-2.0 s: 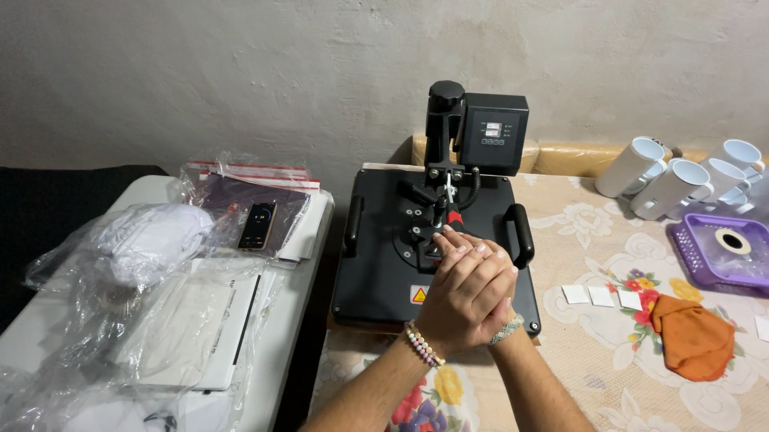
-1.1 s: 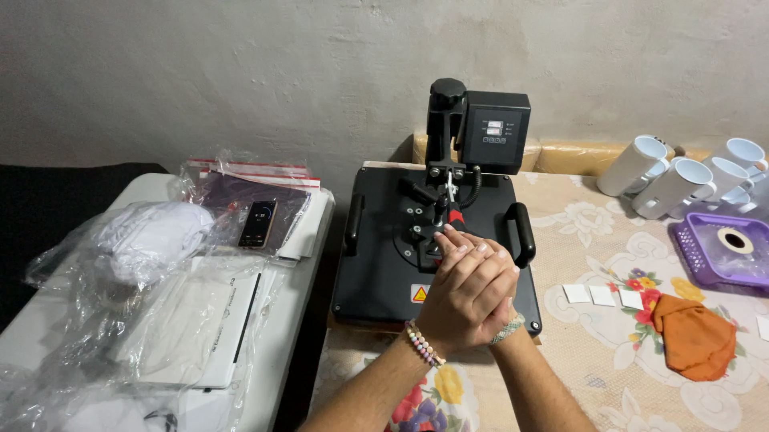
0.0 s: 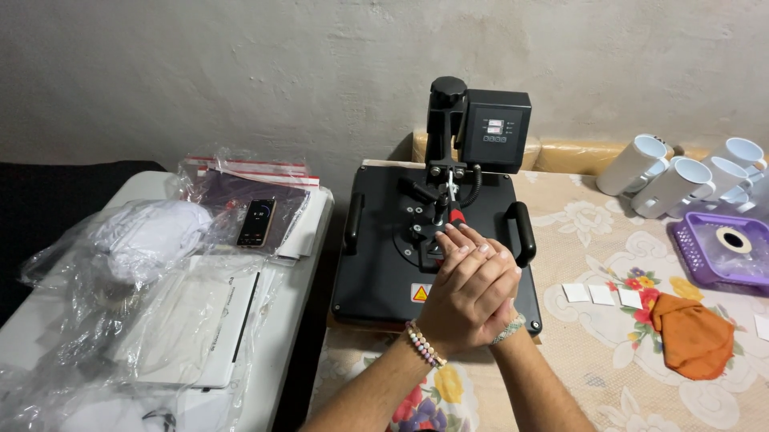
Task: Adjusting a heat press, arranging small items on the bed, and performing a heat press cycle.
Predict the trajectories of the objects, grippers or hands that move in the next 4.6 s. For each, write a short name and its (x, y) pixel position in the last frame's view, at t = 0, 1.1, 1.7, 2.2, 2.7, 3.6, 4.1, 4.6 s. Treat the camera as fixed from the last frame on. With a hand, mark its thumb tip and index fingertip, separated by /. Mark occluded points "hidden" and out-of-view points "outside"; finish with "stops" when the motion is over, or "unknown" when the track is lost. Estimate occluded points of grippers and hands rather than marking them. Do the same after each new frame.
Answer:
black swing-away heat press head with lever: (436, 245) (438, 236) (437, 234) (435, 226) (438, 225) (437, 251) (500, 226) (530, 177)
left hand: (510, 298)/(521, 268) (379, 233)/(368, 212) (365, 210)/(349, 193) (363, 211)/(350, 193) (363, 206)/(348, 190) (363, 217)/(349, 204) (450, 240)/(423, 237) (557, 201)/(504, 223)
right hand: (445, 269)/(439, 235) (441, 255)/(443, 226) (451, 258)/(443, 221) (457, 207)/(452, 198) (460, 66)/(462, 69) (655, 147)/(649, 113) outside outside

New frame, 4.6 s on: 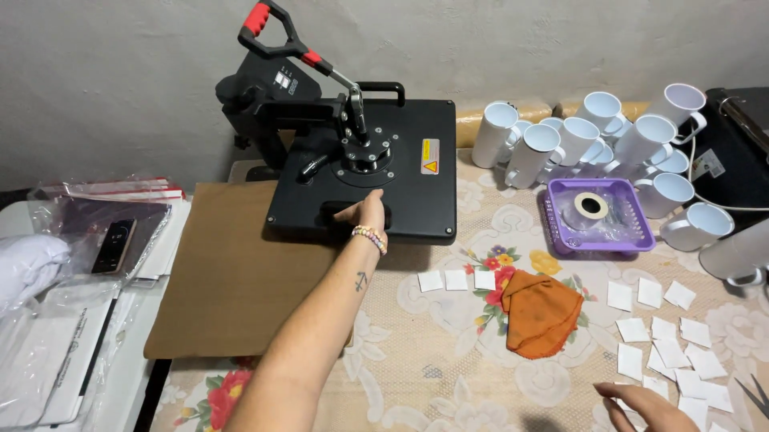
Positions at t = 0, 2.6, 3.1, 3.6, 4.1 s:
brown teflon sheet: (228, 274) (291, 429) (263, 423) (278, 404) (278, 404)
small white square tile: hidden (230, 264) (230, 264) (235, 264) (241, 333)
left hand: (379, 194)/(338, 221) outside (172, 357)/(186, 347) (218, 261)/(239, 254) (203, 342)/(231, 317)

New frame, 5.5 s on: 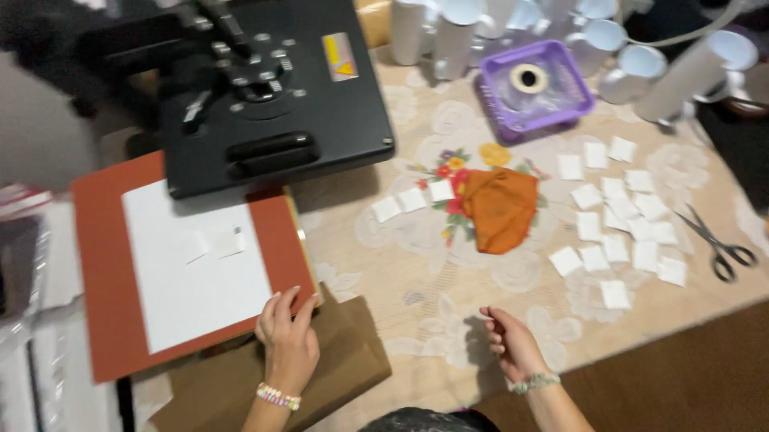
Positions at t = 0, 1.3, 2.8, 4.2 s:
small white square tile: (192, 246) (248, 342) (564, 240) (564, 240)
small white square tile: (228, 242) (228, 242) (235, 251) (538, 237)
left hand: (299, 333)/(312, 300) (208, 374)/(225, 338) (235, 270)/(223, 251) (331, 336)/(323, 309)
right hand: (490, 307)/(481, 311) (246, 352)/(260, 365) (349, 321)/(342, 325) (538, 248)/(539, 255)

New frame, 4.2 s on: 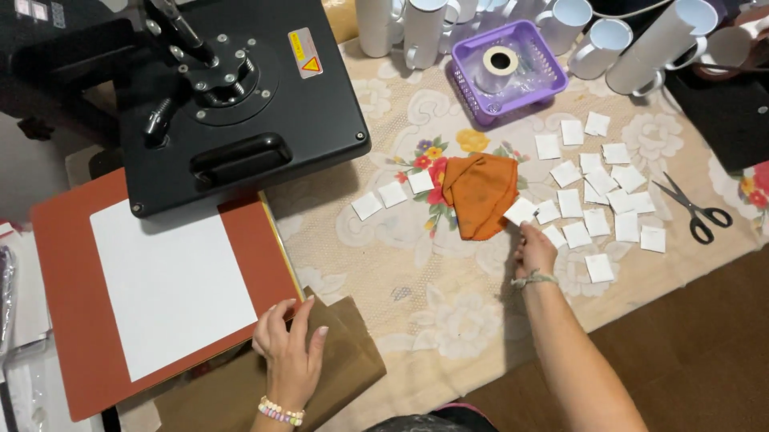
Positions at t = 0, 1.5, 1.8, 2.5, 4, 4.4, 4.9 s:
small white square tile: (520, 211) (542, 178) stops
small white square tile: (367, 205) (335, 238) (161, 278) (144, 282) stops
small white square tile: (392, 193) (392, 193) (392, 193) (392, 193) (185, 276) (182, 262) (179, 265)
left hand: (321, 329)/(311, 303) (338, 241)/(336, 232) (157, 285)/(150, 283) (154, 282)/(134, 289) (162, 328)/(156, 317) (194, 309)/(169, 278) (206, 297)/(180, 278)

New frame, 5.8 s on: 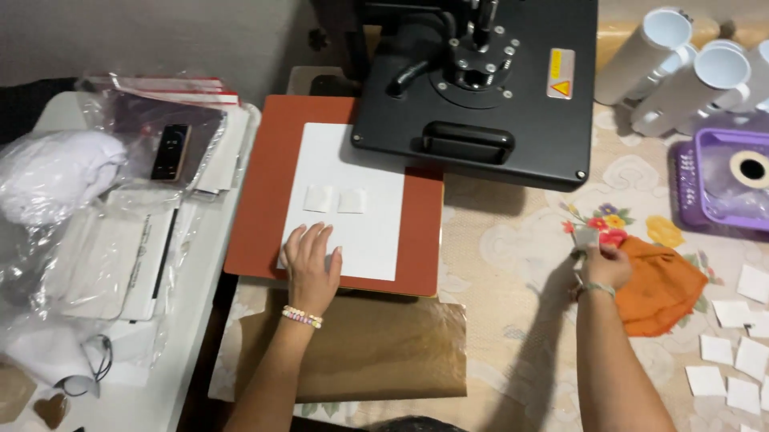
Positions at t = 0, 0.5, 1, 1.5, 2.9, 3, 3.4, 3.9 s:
brown teflon sheet: (354, 348) (354, 348) (354, 348) (346, 345) (344, 248) (345, 248) (341, 250) (325, 239)
small white square tile: (586, 239) (396, 202) (395, 198) (401, 194) hidden hidden hidden hidden
left hand: (339, 248)/(331, 228) (285, 301)/(284, 286) (262, 322)/(248, 319) (261, 346)/(242, 346) (262, 214)/(260, 211) (263, 213)/(260, 212) (256, 208)/(254, 204) (257, 167)/(253, 165)
right hand: (589, 242)/(600, 245) (397, 199)/(401, 196) (390, 204)/(401, 187) (440, 344)/(458, 334) (460, 267)/(483, 254) (464, 292)/(474, 278) (461, 335)/(471, 358) (453, 324)/(454, 314)

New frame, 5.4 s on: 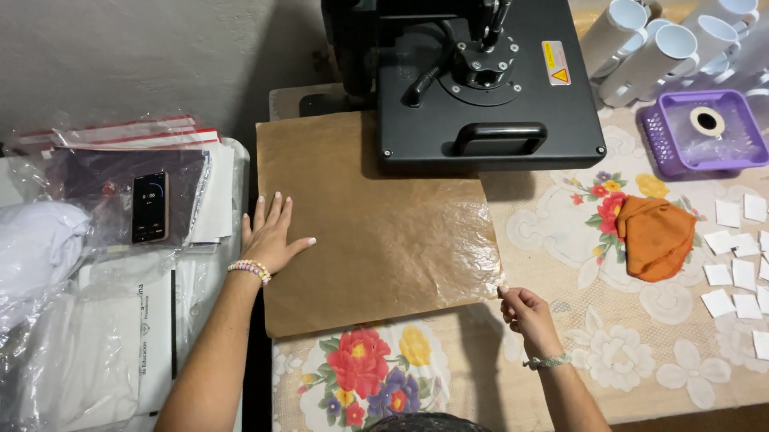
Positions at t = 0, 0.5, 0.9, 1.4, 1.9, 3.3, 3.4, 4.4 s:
black swing-away heat press head with lever: (484, 82) (484, 82) (484, 82) (482, 88) (464, 172) (393, 193) (385, 203) (376, 199)
brown teflon sheet: (375, 228) (375, 227) (383, 231) (371, 235) (324, 231) hidden hidden hidden
left hand: (313, 238)/(288, 199) (308, 236)/(287, 198) (442, 176)/(425, 128) (538, 156)/(519, 135) (436, 226)/(408, 223) (286, 215)/(297, 190) (279, 217)/(296, 194) (287, 215)/(299, 206)
right hand: (501, 288)/(502, 303) (498, 286)/(497, 295) (499, 292)/(500, 307) (501, 291)/(503, 302) (537, 331)/(533, 337) unknown

